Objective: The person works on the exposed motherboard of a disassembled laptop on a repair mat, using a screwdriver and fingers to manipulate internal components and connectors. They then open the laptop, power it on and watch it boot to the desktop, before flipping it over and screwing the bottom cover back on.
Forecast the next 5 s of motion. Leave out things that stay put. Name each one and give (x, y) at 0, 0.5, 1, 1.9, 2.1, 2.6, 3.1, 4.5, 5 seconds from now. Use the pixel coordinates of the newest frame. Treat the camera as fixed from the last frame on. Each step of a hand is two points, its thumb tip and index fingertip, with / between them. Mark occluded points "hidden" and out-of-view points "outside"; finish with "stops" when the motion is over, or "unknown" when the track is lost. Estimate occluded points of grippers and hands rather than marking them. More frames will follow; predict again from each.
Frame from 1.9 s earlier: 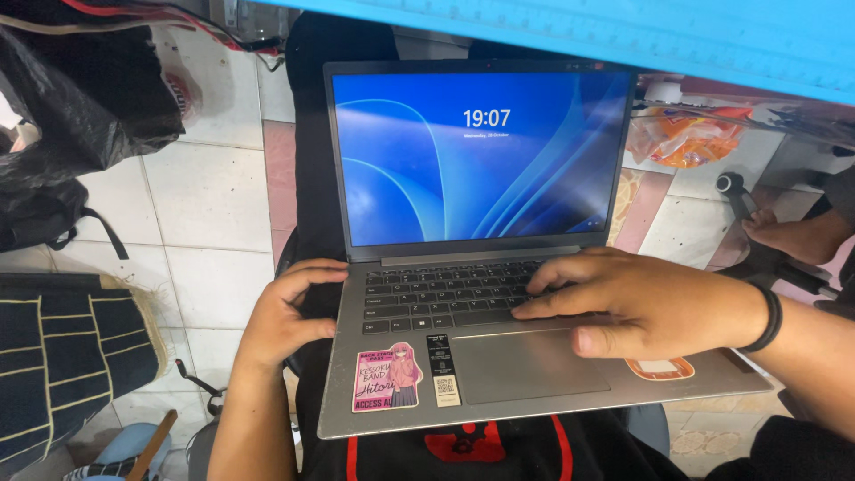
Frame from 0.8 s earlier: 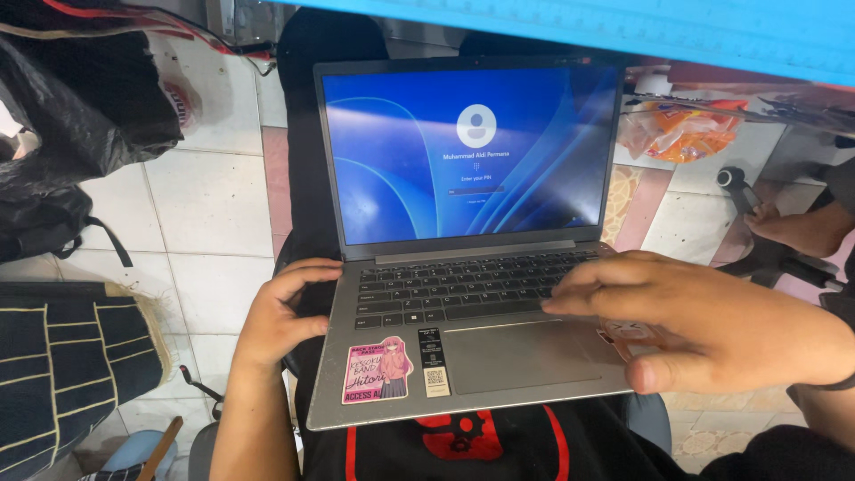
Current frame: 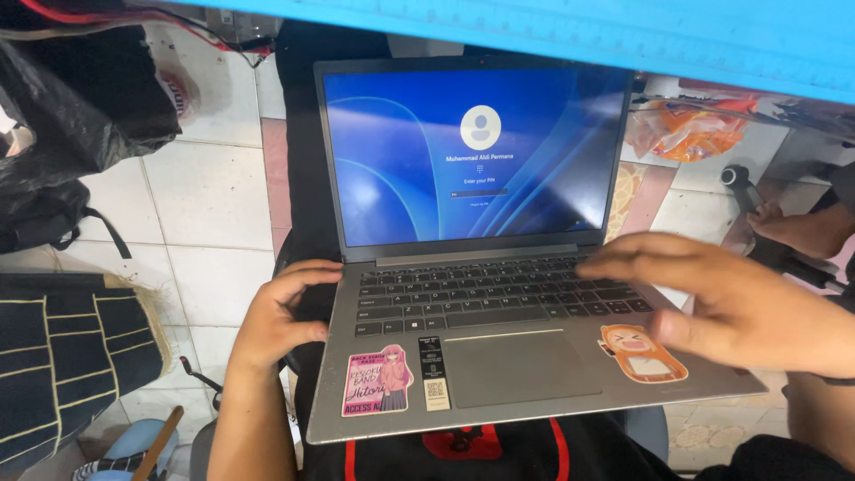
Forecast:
silver laptop with stickers: (488, 277) (480, 285) (468, 288) (464, 290) (463, 289) (465, 288) (464, 288) (446, 287) (459, 289)
left hand: (336, 336)/(342, 273) (317, 296)/(329, 284) (319, 299)/(324, 280) (310, 294)/(319, 277) (312, 293)/(321, 276) (314, 288)/(324, 275) (311, 288)/(322, 275) (302, 266)/(316, 268) (317, 258)/(334, 261)
right hand: (653, 327)/(591, 273) (680, 317)/(622, 289) (549, 438)/(516, 373) (545, 434)/(527, 382) (541, 434)/(521, 386) (545, 436)/(525, 370) (545, 449)/(531, 384) (557, 447)/(532, 408) (712, 298)/(710, 279)

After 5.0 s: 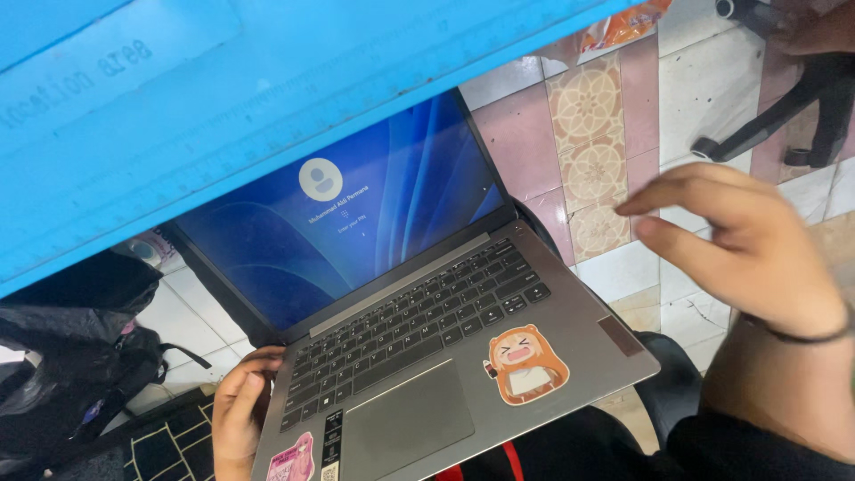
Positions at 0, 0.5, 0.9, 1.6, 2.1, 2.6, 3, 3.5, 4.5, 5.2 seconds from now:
silver laptop with stickers: (410, 314) (411, 314) (405, 311) (393, 259) (87, 66) (6, 0) outside outside stops
left hand: (260, 352)/(284, 342) (302, 358)/(295, 340) (305, 355)/(292, 344) (245, 392)/(228, 372) (8, 354)/(19, 337) outside outside outside (67, 307)/(67, 288) (161, 247)/(155, 260)
right hand: (642, 231)/(633, 209) (531, 245)/(522, 214) (531, 262)/(521, 221) (569, 242)/(567, 214) (577, 167)/(619, 118) (509, 135)/(583, 97) (509, 46)/(532, 48) (554, 24)/outside outside (438, 143)/(478, 146)

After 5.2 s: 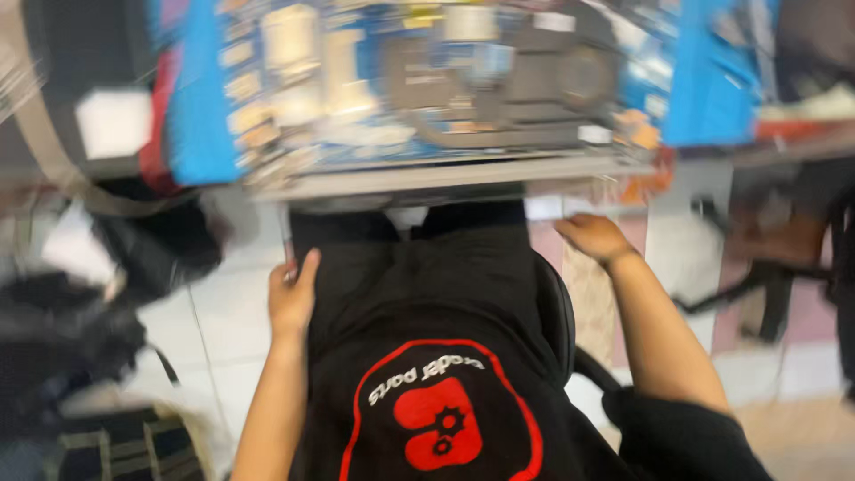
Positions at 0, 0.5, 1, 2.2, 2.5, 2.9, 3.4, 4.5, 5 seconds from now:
gray laptop bottom cover: hidden hidden hidden (551, 214) (567, 227) (615, 230) (783, 311) outside outside
left hand: (327, 213)/(292, 229) (345, 222)/(314, 250) (357, 214)/(323, 239) (353, 218)/(316, 248) (352, 224)/(309, 245) (432, 242)/(405, 227) (532, 269)/(527, 267) (280, 176)/(334, 215) (273, 102)/(240, 72)
right hand: (525, 211)/(544, 225) (555, 169)/(550, 187) (593, 50)/(581, 66) (555, 224)/(557, 226) (593, 222)/(593, 225) (671, 235)/(668, 232) (774, 293)/(764, 269) outside outside

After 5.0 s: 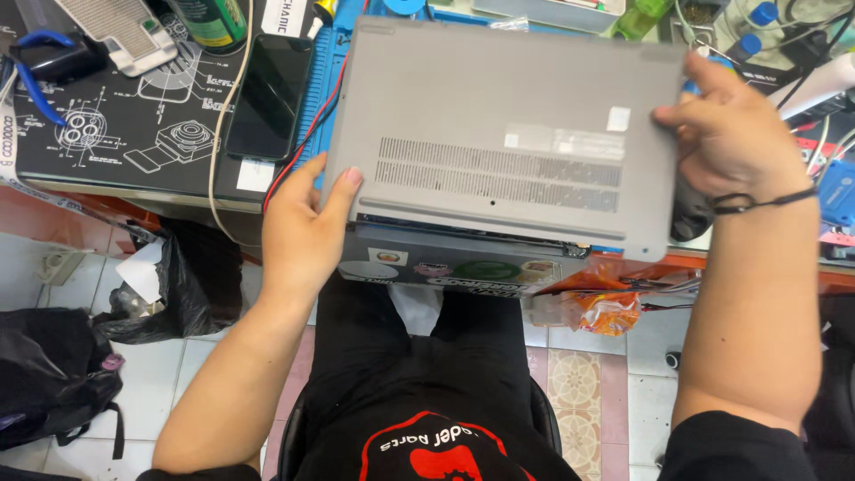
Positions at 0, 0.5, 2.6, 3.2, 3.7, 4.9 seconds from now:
gray laptop bottom cover: (505, 134) (468, 141) (457, 135) (454, 135) (457, 135) (461, 146)
left hand: (354, 172)/(335, 158) (359, 227)/(332, 161) (360, 145)/(343, 129) (364, 135)/(342, 115) (365, 137)/(342, 116) (410, 92)/(398, 74)
right hand: (642, 98)/(634, 29) (579, 123)/(584, 67) (346, 67)/(335, 48) unknown

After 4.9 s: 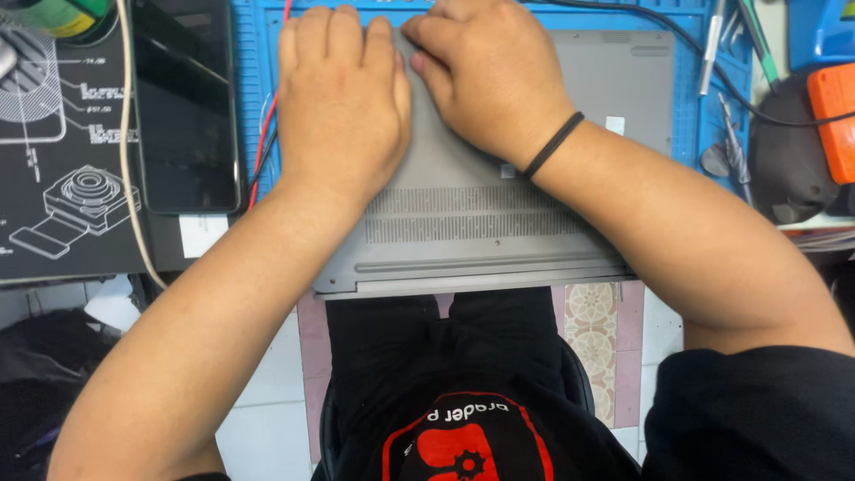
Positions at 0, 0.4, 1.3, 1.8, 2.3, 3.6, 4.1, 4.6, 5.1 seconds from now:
left hand: (400, 64)/(376, 34) (421, 59)/(401, 33) (569, 61)/(551, 29) (569, 63)/(549, 31) (560, 70)/(552, 32) (621, 161)/(635, 29) (594, 247)/(653, 78) (563, 262)/(583, 154) (518, 275)/(544, 187)
right hand: (415, 61)/(409, 37) (442, 62)/(456, 40) (611, 68)/(611, 45) (609, 64)/(609, 47) (612, 72)/(630, 53) (627, 199)/(645, 164) (628, 256)/(646, 251) (626, 255)/(636, 251) (583, 269)/(590, 215)

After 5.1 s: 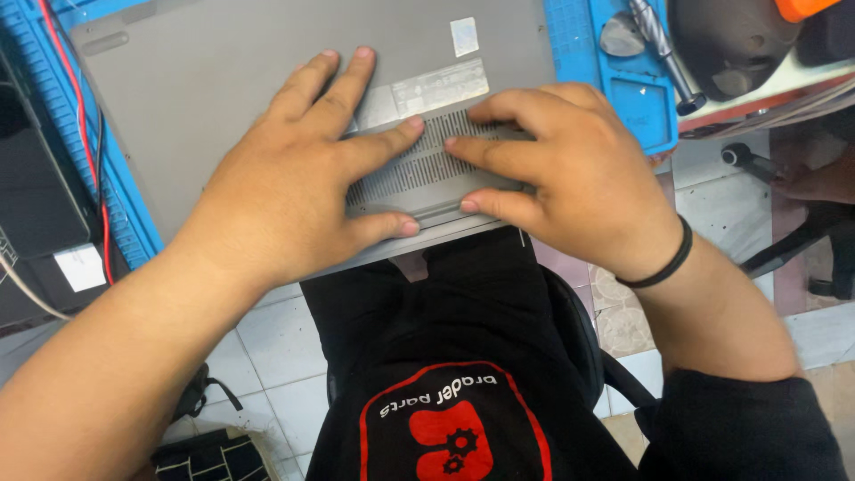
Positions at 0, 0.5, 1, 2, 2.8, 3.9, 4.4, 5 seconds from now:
left hand: (412, 232)/(415, 126) (353, 249)/(338, 182) (289, 256)/(268, 226) (233, 254)/(255, 294) (226, 228)/(242, 217) (260, 246)/(245, 242) (245, 269)/(227, 286) (337, 246)/(328, 205)
right hand: (473, 211)/(461, 147) (470, 208)/(451, 154) (402, 225)/(377, 195) (211, 208)/(176, 187) (187, 162)/(149, 126) (264, 246)/(156, 116) (347, 216)/(258, 122) (432, 196)/(364, 109)

